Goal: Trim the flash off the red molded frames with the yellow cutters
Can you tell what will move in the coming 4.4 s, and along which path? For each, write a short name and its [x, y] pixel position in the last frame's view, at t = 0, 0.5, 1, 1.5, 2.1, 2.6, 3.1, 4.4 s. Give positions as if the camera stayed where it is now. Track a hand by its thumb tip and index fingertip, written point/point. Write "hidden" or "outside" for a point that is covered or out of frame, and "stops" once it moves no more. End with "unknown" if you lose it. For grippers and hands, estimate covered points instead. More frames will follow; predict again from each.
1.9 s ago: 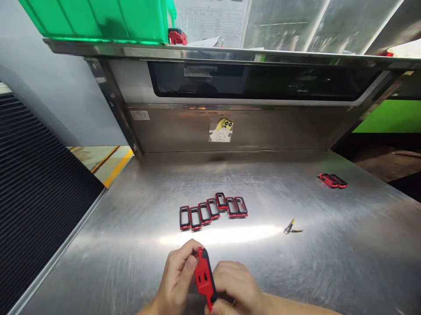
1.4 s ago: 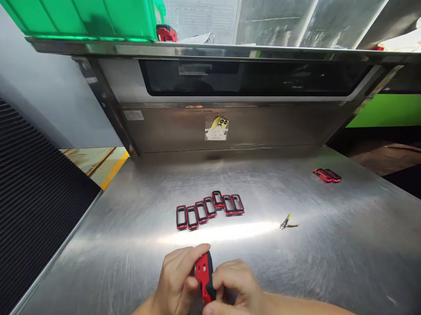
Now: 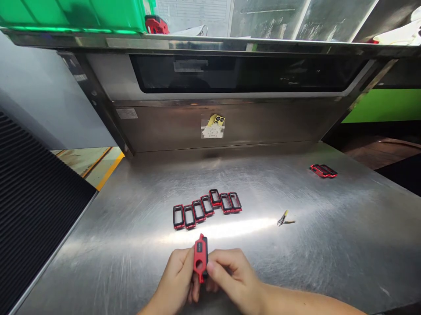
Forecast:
red and black molded frame: [201, 258] [208, 247] [205, 252] [203, 253] [204, 256] [203, 258] [202, 259] [203, 251]
left hand: [203, 246]/[204, 288] [205, 262]/[209, 258] [198, 246]/[201, 267] [197, 236]/[200, 256] [199, 237]/[203, 256] [197, 239]/[200, 257] [197, 241]/[200, 258] [192, 242]/[198, 255]
right hand: [205, 264]/[205, 291] [209, 255]/[209, 268] [214, 235]/[207, 237] [207, 237]/[197, 246] [203, 236]/[203, 259] [210, 254]/[210, 252] [208, 247]/[206, 251] [207, 260]/[196, 248]

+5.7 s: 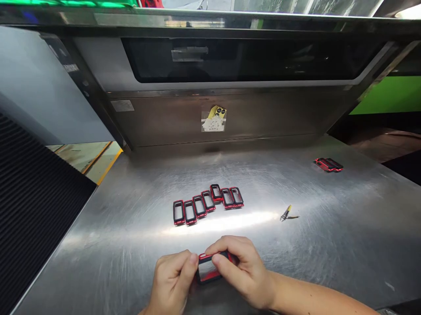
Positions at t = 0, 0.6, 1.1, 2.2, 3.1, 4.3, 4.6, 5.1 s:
red and black molded frame: [212, 266] [222, 268] [224, 269] [217, 267] [211, 244] [202, 283] [203, 279] [204, 280]
left hand: [198, 253]/[195, 295] [208, 281]/[217, 306] [214, 290]/[216, 310] [203, 255]/[202, 296] [199, 239]/[207, 257] [207, 241]/[195, 278] stops
right hand: [213, 257]/[203, 264] [215, 248]/[213, 256] [214, 251]/[213, 259] [220, 245]/[214, 259] [219, 240]/[208, 226] [206, 257]/[219, 277] [212, 269]/[215, 276] [214, 270]/[215, 276]

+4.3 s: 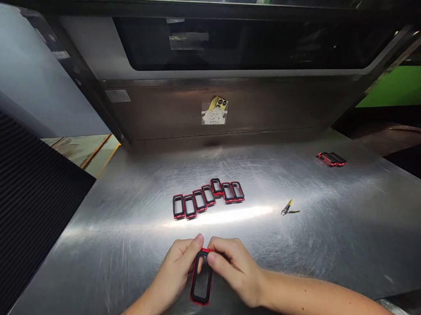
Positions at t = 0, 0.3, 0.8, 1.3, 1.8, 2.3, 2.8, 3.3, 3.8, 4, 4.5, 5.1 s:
red and black molded frame: [202, 277] [203, 273] [204, 274] [205, 274] [205, 274] [202, 274] [200, 272] [201, 257] [199, 261] [204, 250] [193, 242] [192, 249]
left hand: [207, 235]/[195, 271] [206, 234]/[195, 270] [207, 237]/[195, 269] [208, 238]/[195, 268] [208, 238]/[194, 269] [206, 230]/[196, 270] [203, 228]/[198, 265] [202, 235]/[207, 274] [201, 234]/[200, 286] [189, 242]/[208, 253] [188, 232]/[198, 240] [189, 225]/[205, 254]
right hand: [207, 252]/[219, 271] [213, 263]/[215, 270] [214, 263]/[216, 269] [214, 261]/[217, 268] [217, 266]/[218, 269] [210, 241]/[213, 273] [208, 243]/[213, 269] [215, 236]/[217, 254] [206, 240]/[204, 245] [208, 231]/[209, 250] [217, 224]/[222, 241] [288, 213]/[285, 200]

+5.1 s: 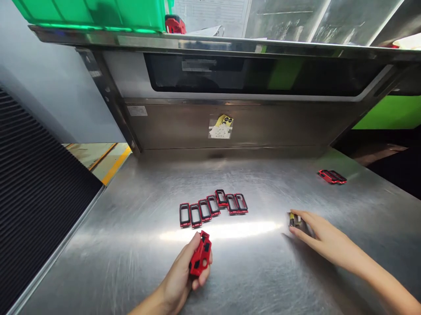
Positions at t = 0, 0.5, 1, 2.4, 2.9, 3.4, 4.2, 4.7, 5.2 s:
red and black molded frame: [201, 255] [200, 255] [199, 252] [198, 255] [197, 256] [197, 255] [198, 253] [205, 265] [201, 271]
yellow-handled cutters: [294, 221] [296, 222] [252, 242] [199, 262] [199, 261] [198, 263] [224, 244] [223, 234] [223, 234]
left hand: [199, 231]/[212, 262] [199, 232]/[211, 264] [197, 228]/[208, 258] [199, 229]/[207, 260] [200, 231]/[204, 261] [199, 231]/[201, 262] [195, 229]/[207, 261] [205, 243]/[211, 276] [206, 244]/[206, 292]
right hand: [291, 228]/[289, 215] [297, 227]/[297, 225] [261, 247]/[254, 236] [198, 276]/[196, 262] [196, 276]/[193, 261] [198, 269]/[193, 264] [220, 233]/[216, 231] [205, 265]/[198, 246] [215, 245]/[216, 272]

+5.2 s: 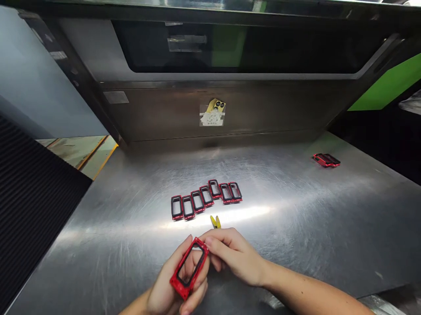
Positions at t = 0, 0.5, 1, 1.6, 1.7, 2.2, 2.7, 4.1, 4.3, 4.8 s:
red and black molded frame: [190, 267] [190, 266] [191, 265] [142, 208] [142, 211] [139, 216] hidden [121, 228] stops
red and black molded frame: [236, 192] [236, 192] [236, 192] [235, 191] [235, 192] [221, 190] [207, 233] [193, 282] [193, 282] [194, 276]
left hand: [196, 239]/[197, 287] [198, 238]/[197, 284] [197, 236]/[197, 282] [152, 202]/[143, 221] [152, 205]/[139, 225] [143, 211]/[132, 221] [142, 202]/[136, 207] [179, 260]/[191, 277] [180, 258]/[191, 276] [190, 236]/[195, 268]
right hand: [204, 240]/[207, 265] [204, 237]/[211, 262] [204, 236]/[212, 261] [237, 199]/[233, 192] [240, 199]/[237, 196] [225, 202]/[223, 203] [215, 261]/[214, 259] outside outside outside/[205, 310]

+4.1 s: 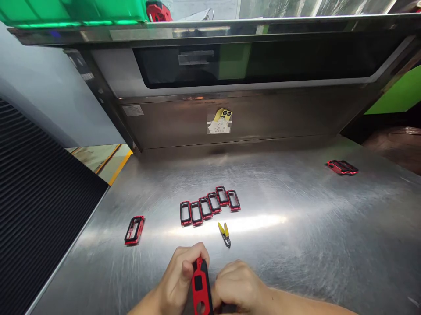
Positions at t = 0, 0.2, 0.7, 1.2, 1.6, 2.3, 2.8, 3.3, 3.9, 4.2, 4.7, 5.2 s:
red and black molded frame: [201, 287] [201, 286] [203, 281] [209, 265] [210, 266] [208, 269] [206, 258] [213, 245] [212, 251] [210, 265] [213, 270] [219, 275]
left hand: [189, 263]/[200, 282] [189, 261]/[199, 281] [198, 241]/[203, 273] [200, 260]/[215, 251] [206, 258]/[218, 262] [208, 245]/[213, 292] [211, 239]/[206, 283] [207, 255]/[212, 257] [204, 246]/[207, 267] [199, 265]/[208, 273] [201, 274]/[210, 275] [207, 277]/[212, 285]
right hand: outside outside outside [210, 286]/[214, 286] [214, 272]/[215, 284] [214, 250]/[217, 276] [201, 287]/[204, 290] [216, 245]/[219, 259] [219, 237]/[211, 237] [221, 266]/[206, 257] [222, 283]/[211, 264] [229, 267]/[229, 290]

